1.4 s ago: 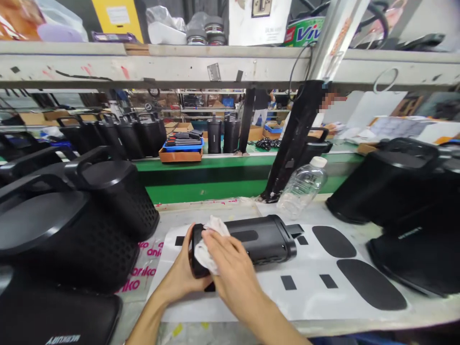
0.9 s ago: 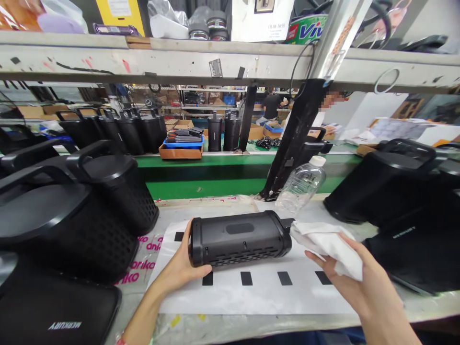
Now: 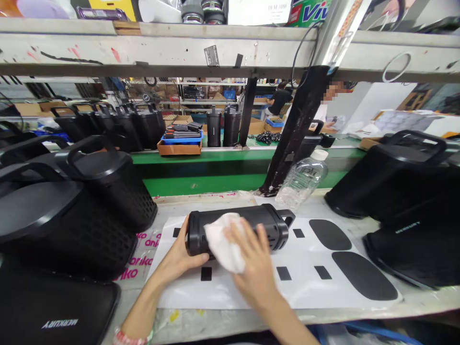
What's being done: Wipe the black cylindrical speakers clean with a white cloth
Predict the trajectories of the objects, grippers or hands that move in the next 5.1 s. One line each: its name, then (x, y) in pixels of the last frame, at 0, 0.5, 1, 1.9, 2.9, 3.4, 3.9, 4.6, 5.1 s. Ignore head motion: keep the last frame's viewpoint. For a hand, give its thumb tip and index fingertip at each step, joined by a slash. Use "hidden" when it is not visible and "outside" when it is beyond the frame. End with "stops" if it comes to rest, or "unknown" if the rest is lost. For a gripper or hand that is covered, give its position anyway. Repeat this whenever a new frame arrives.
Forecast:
white cloth: (225, 241) (263, 229) (210, 254) (325, 254) (297, 265) stops
left hand: (209, 254)/(192, 211) (209, 247)/(192, 212) (211, 255)/(192, 212) (209, 263)/(189, 216) (212, 239)/(202, 213) stops
right hand: (239, 254)/(225, 229) (265, 238)/(263, 215) (213, 265)/(200, 236) (321, 242)/(321, 242) (294, 242)/(297, 234) stops

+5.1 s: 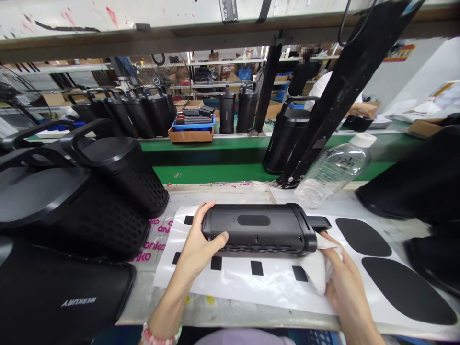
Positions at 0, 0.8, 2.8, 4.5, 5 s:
black cylindrical speaker with handle: (259, 230) (255, 232) (256, 229) (255, 243) (256, 242)
white cloth: (320, 265) (316, 301) (345, 234) hidden (362, 155)
left hand: (221, 232)/(213, 204) (251, 327)/(244, 268) (205, 216)/(211, 217) (208, 272)/(192, 218) (212, 276)/(194, 220)
right hand: (317, 239)/(318, 231) (319, 263)/(310, 256) (340, 216)/(335, 217) unknown

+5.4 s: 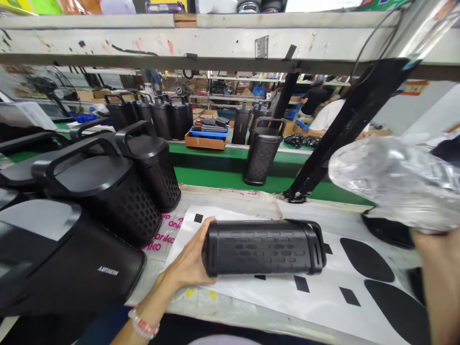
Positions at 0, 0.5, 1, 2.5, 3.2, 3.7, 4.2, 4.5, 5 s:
black cylindrical speaker with handle: (262, 248) (259, 251) (261, 238) (261, 253) (252, 252) (256, 249) (259, 250) (261, 253) (260, 253)
white cloth: (397, 203) (438, 239) (402, 173) (312, 250) (292, 248) (301, 243) (351, 279) (350, 265) (352, 268)
clear plastic bottle with white cap: (370, 192) (415, 188) (356, 202) (352, 202) stops
left hand: (214, 273)/(212, 217) (213, 269)/(210, 217) (217, 258)/(210, 207) (218, 284)/(205, 220) (218, 272)/(205, 219) (215, 272)/(204, 218) (214, 274)/(207, 219) (216, 282)/(206, 223) (218, 280)/(207, 221)

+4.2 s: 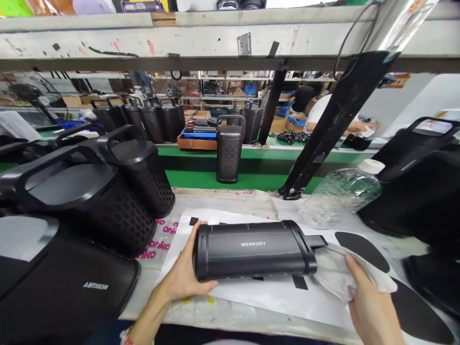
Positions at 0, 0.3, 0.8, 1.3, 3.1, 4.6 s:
black cylindrical speaker with handle: (254, 250) (256, 253) (255, 254) (251, 249) (250, 263) (251, 255)
white cloth: (345, 272) (343, 259) (345, 261) (239, 270) (337, 265) (353, 265)
left hand: (210, 279)/(200, 223) (212, 287)/(199, 227) (213, 285)/(200, 225) (214, 280)/(199, 223) (220, 293)/(199, 233) (249, 270)/(213, 199)
right hand: (346, 252)/(346, 246) (334, 246)/(335, 241) (331, 247)/(339, 242) (237, 296)/(221, 269) (333, 234)/(321, 238) (338, 261)/(347, 243)

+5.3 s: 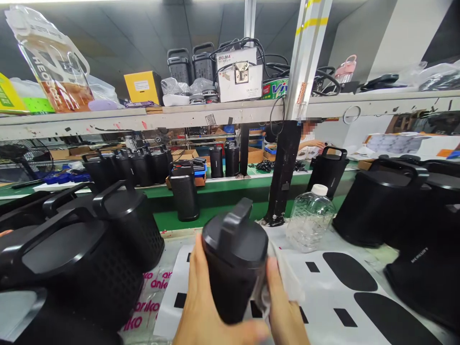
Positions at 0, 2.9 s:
white cloth: (279, 278) (267, 260)
right hand: (269, 260)/(260, 249) (248, 283)/(254, 252)

